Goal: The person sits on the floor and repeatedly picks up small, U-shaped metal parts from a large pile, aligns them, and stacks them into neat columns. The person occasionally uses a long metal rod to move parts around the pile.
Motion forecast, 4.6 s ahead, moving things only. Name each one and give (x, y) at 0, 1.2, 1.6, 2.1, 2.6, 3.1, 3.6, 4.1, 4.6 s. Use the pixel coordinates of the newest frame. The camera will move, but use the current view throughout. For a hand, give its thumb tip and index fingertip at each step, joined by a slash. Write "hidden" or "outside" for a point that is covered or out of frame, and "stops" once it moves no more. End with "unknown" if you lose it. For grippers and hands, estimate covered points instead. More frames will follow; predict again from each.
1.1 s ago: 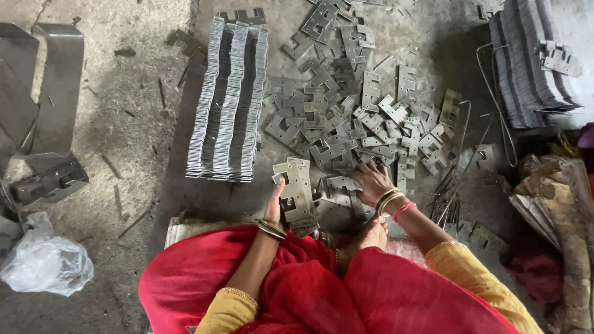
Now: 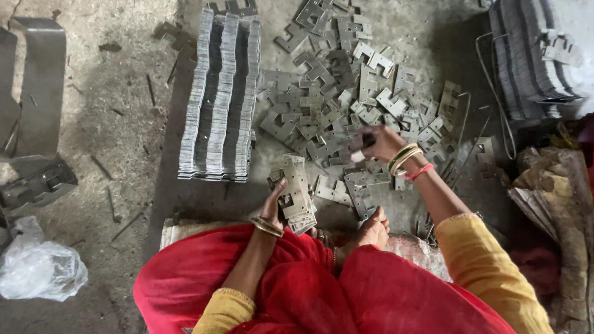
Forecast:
small stack of notched metal plates: (295, 193) (294, 195) (289, 193) (301, 201) (319, 205) (320, 197) (320, 195) (314, 204) (311, 205)
left hand: (284, 180)/(298, 183) (279, 179)/(297, 181) (276, 181)/(301, 187) (290, 188)/(307, 193) (305, 178)/(327, 184) (309, 180)/(326, 188) (305, 176)/(329, 187) (295, 185)/(316, 192) (300, 187)/(320, 191)
right hand: (357, 158)/(351, 135) (347, 198)/(337, 179) (346, 198)/(346, 176) (409, 145)/(425, 144) (373, 169)/(357, 159) (399, 135)/(399, 122) (398, 161)/(383, 142) (412, 144)/(402, 138) (382, 144)/(386, 132)

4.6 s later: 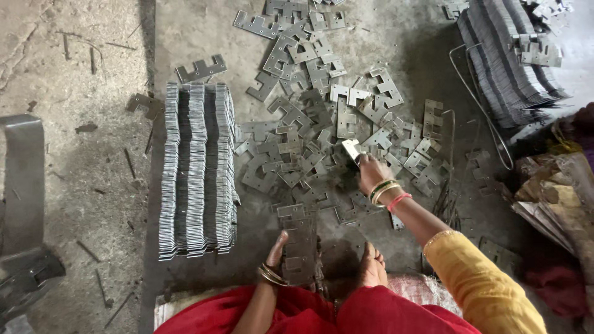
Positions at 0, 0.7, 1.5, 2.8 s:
left hand: (284, 230)/(306, 230) (279, 229)/(303, 228) (279, 231)/(304, 230) (272, 236)/(304, 233)
right hand: (362, 173)/(364, 159) (370, 199)/(359, 179) (372, 195)/(372, 186) (356, 168)/(353, 156)

